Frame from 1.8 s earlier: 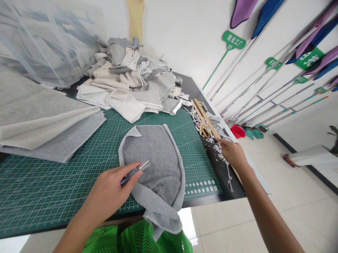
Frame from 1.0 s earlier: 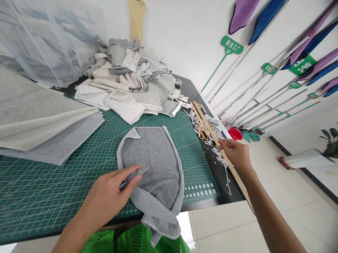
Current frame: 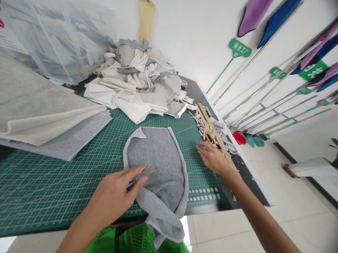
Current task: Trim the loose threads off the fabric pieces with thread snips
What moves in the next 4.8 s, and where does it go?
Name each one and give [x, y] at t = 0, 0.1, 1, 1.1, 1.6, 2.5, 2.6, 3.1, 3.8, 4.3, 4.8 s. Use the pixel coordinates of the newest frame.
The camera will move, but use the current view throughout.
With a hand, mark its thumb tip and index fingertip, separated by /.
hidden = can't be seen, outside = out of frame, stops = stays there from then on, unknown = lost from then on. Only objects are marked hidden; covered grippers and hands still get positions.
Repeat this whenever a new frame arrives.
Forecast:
right hand: [200, 151]/[194, 148] [205, 154]/[200, 151] [216, 162]/[212, 152] [210, 158]/[206, 146] [214, 157]/[212, 147] [174, 198]/[171, 193] [174, 195]/[171, 195] [192, 184]/[190, 187] [224, 155]/[218, 154] [231, 155]/[227, 150] [212, 197]/[210, 191]

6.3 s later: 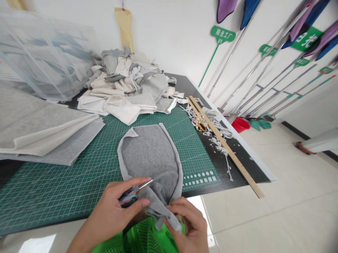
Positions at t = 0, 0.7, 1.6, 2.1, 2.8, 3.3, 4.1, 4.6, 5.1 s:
blue thread snips: [134, 192] [116, 189] [118, 165] [116, 144] [120, 130] [109, 152] [146, 201] [130, 207] [118, 227]
gray fabric piece: [151, 169] [151, 170] [148, 171] [149, 167] [152, 154] [155, 157] [153, 155] [155, 157] [156, 160]
left hand: [146, 199]/[148, 182] [128, 188]/[134, 175] [116, 165]/[119, 156] [116, 145]/[118, 137] [121, 134]/[118, 127] [124, 153]/[128, 148] [138, 205]/[145, 202] [121, 209]/[128, 207] [127, 214]/[111, 227]
right hand: [166, 217]/[164, 212] [156, 221]/[145, 221] [176, 174]/[171, 163] [175, 149]/[169, 139] [172, 134]/[168, 130] [189, 177]/[171, 174] [194, 180]/[194, 181] [195, 172]/[199, 173] [197, 169]/[204, 172]

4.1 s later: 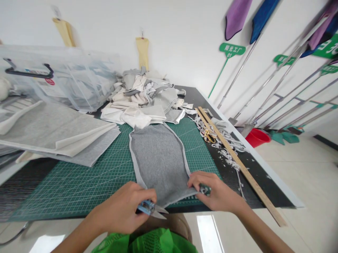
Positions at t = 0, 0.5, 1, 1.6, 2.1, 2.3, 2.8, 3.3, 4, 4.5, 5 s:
blue thread snips: [152, 209] [137, 212] [124, 229] [131, 231] [144, 226] [140, 232] [121, 222] [122, 186] [124, 150] [124, 152] [124, 154]
gray fabric piece: [160, 164] [162, 165] [163, 168] [166, 175] [165, 174] [165, 174] [162, 179] [160, 199] [161, 171] stops
left hand: [144, 211]/[150, 209] [128, 213]/[135, 212] [134, 218]/[119, 229] [130, 229]/[140, 217] [131, 218]/[156, 207] [128, 221]/[143, 219] [117, 215]/[131, 211] unknown
right hand: [200, 193]/[199, 194] [201, 184]/[205, 186] [203, 182]/[210, 186] [203, 190]/[210, 195] [202, 189]/[210, 195] [202, 186]/[210, 191] [203, 188]/[211, 193] [212, 200]/[217, 202] [173, 137]/[178, 141] [175, 141]/[177, 140] [178, 141]/[178, 136]

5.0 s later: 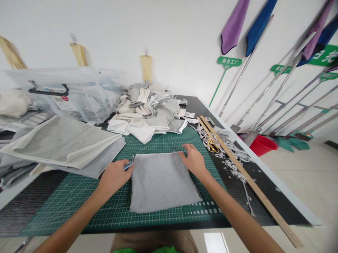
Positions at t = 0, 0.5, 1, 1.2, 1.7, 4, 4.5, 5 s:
blue thread snips: [129, 165] [126, 190] [131, 192] [133, 185] [135, 172] hidden hidden hidden
gray fabric piece: [163, 181] [159, 181] [158, 184] [159, 184] [157, 182] [59, 141] stops
cream white fabric piece: hidden hidden hidden hidden hidden [140, 95] [140, 87] [157, 75]
left hand: [134, 164]/[130, 167] [134, 186]/[135, 173] [133, 192]/[136, 179] [136, 183]/[129, 170] [132, 172]/[131, 175] unknown
right hand: [181, 151]/[182, 146] [176, 197]/[170, 178] [179, 214]/[173, 183] [183, 191]/[182, 171] [179, 181]/[178, 169] [144, 95]/[145, 91] [148, 75]/[147, 76] [170, 12]/[165, 13]

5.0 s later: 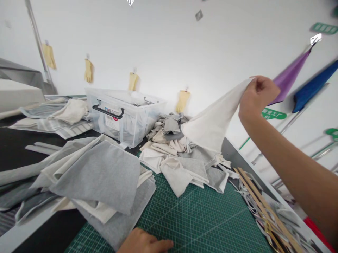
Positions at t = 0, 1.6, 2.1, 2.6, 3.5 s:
cream white fabric piece: [214, 123] hidden outside outside outside

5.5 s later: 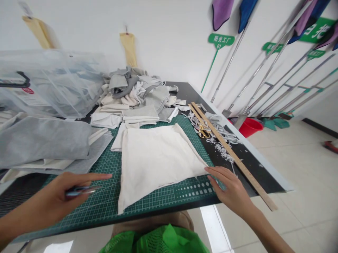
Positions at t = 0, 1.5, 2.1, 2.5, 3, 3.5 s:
blue thread snips: hidden [172, 189] [194, 196] [196, 191] [197, 190] [201, 188]
right hand: [211, 179]/[203, 170] [200, 179]/[197, 181] [204, 186]/[201, 187] [206, 186]/[202, 186] stops

